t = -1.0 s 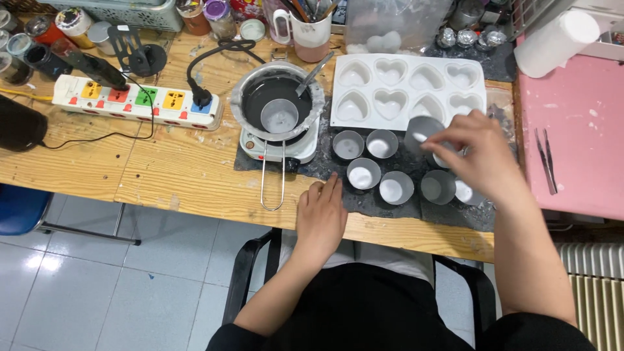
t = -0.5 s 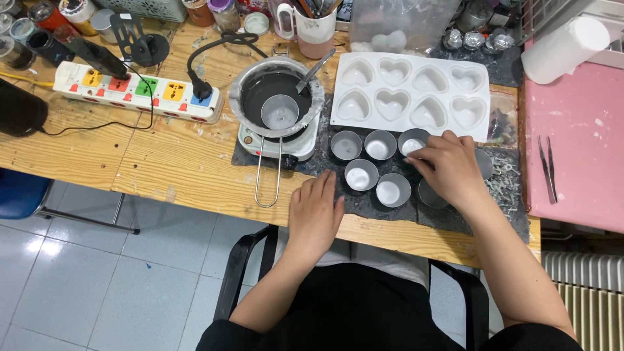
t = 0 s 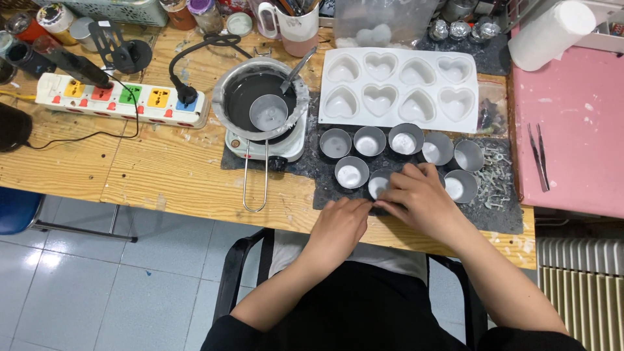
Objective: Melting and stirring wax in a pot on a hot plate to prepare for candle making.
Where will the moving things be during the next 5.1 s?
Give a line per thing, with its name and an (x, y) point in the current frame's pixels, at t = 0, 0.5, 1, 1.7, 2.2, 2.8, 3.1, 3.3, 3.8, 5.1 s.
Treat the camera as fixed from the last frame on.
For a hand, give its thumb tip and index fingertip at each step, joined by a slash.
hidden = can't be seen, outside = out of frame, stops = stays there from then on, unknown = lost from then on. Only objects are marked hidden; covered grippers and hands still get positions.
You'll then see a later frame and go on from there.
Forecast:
small metal cup: (382, 185) (383, 176) (388, 174) (460, 128) (394, 172) (388, 169) stops
left hand: (366, 222)/(370, 207) (375, 219)/(372, 202) (371, 223)/(373, 193) (370, 223)/(371, 193) (391, 227)/(383, 193) (388, 227)/(393, 206) (417, 230)/(414, 199) (423, 233)/(415, 198) (436, 240)/(422, 204) (437, 236)/(435, 206)
right hand: (379, 207)/(386, 200) (380, 195)/(387, 194) (394, 175)/(397, 176) (474, 136)/(473, 142) (394, 192)/(397, 185) (403, 197)/(411, 177) (419, 193)/(424, 189) (421, 192)/(427, 187) (421, 194)/(426, 189) (450, 176)/(448, 162)

